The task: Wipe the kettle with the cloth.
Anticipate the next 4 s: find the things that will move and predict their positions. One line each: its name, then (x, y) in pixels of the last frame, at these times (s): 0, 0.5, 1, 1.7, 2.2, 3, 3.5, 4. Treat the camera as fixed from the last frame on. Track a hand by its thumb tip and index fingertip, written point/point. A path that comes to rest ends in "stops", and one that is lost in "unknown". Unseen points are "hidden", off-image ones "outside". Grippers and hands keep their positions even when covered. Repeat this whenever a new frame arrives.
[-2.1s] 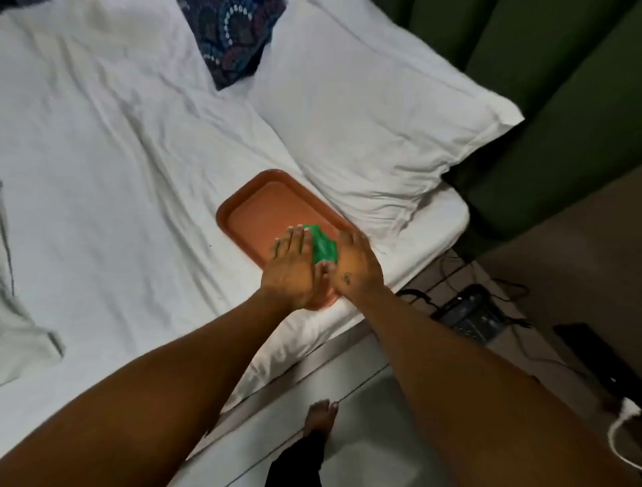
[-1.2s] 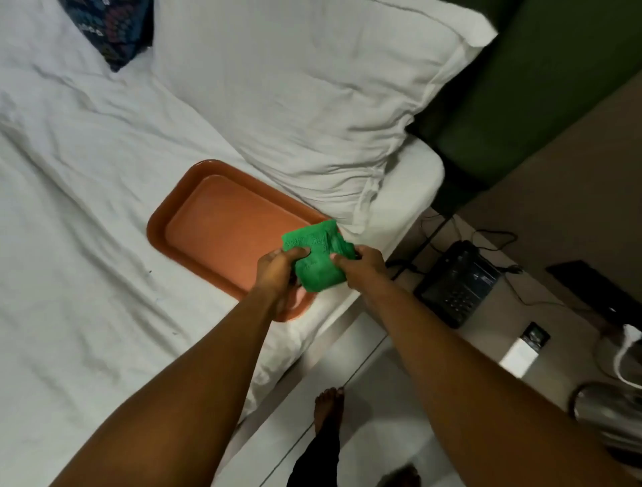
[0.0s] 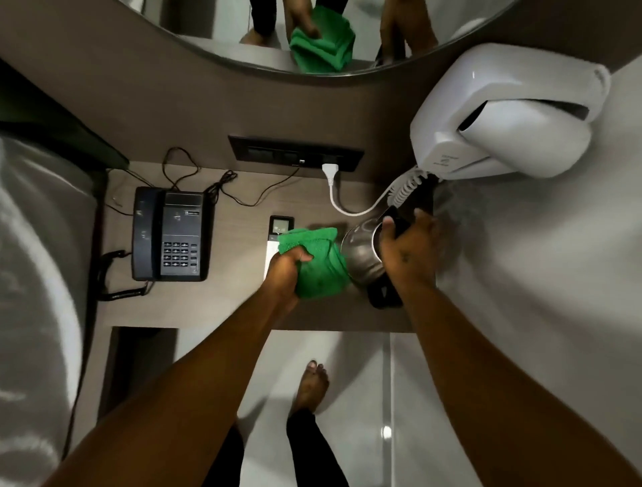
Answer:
green cloth: (315, 262) (317, 256) (341, 243) (352, 243) (361, 240) (351, 275) (363, 275) (310, 299)
left hand: (309, 264)/(316, 247) (316, 264)/(320, 245) (345, 225)/(353, 228) (344, 232)/(352, 228) (355, 235)/(357, 227) (337, 258)/(342, 252) (375, 285)/(346, 249) (299, 301)/(306, 276)
right hand: (390, 220)/(414, 214) (393, 214)/(391, 226) (391, 215)/(388, 223) (395, 216)/(390, 228) (397, 215)/(393, 221) (397, 217)/(394, 217) (397, 218)/(393, 217) (372, 222)/(390, 207)

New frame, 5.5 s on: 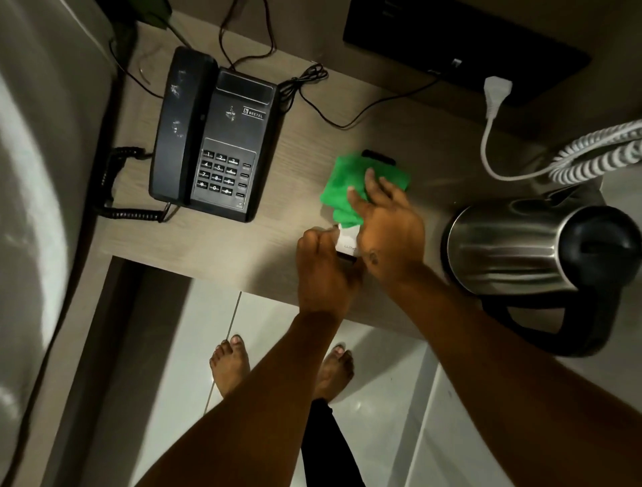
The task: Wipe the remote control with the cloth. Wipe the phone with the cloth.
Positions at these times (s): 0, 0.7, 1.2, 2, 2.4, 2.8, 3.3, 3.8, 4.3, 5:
green cloth: (359, 187) (357, 220) (356, 232) (350, 210) (335, 153) (210, 76) (223, 120) (234, 143) (233, 151) (248, 186)
left hand: (365, 257)/(335, 237) (356, 254)/(335, 247) (352, 252)/(338, 249) (360, 250)/(338, 238) (278, 232)/(166, 191) (254, 215)/(144, 178) (247, 208)/(153, 177) (246, 206)/(155, 179) (242, 206)/(156, 180) (248, 216)/(151, 175)
right hand: (365, 215)/(352, 183) (360, 245)/(348, 211) (354, 265)/(344, 231) (360, 230)/(353, 200) (334, 175)/(337, 136) (239, 96)/(220, 62) (247, 172)/(211, 134) (250, 188)/(217, 151) (239, 196)/(218, 162) (256, 218)/(231, 183)

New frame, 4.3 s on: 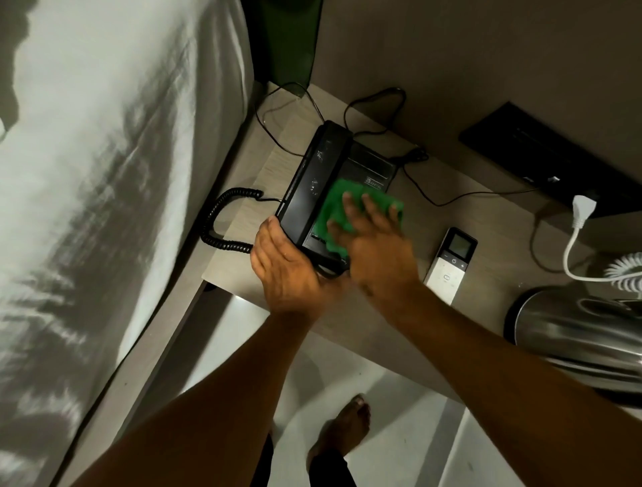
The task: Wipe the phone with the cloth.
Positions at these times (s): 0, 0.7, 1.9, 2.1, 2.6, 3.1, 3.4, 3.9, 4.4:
green cloth: (353, 213) (360, 246) (330, 126) (307, 155) (333, 134) (357, 153) (338, 149) (365, 217) (279, 278)
left hand: (351, 262)/(270, 222) (350, 270)/(272, 218) (304, 243)/(274, 223) (303, 245)/(276, 224) (305, 244)/(276, 225) (306, 244)/(278, 226) (305, 243)/(275, 225) (305, 244)/(272, 224) (222, 275)/(223, 253)
right hand: (351, 253)/(335, 219) (361, 275)/(346, 240) (354, 163)/(318, 128) (331, 190)/(291, 165) (354, 176)/(327, 141) (357, 173)/(360, 144) (348, 193)/(323, 163) (366, 255)/(341, 227) (272, 275)/(264, 233)

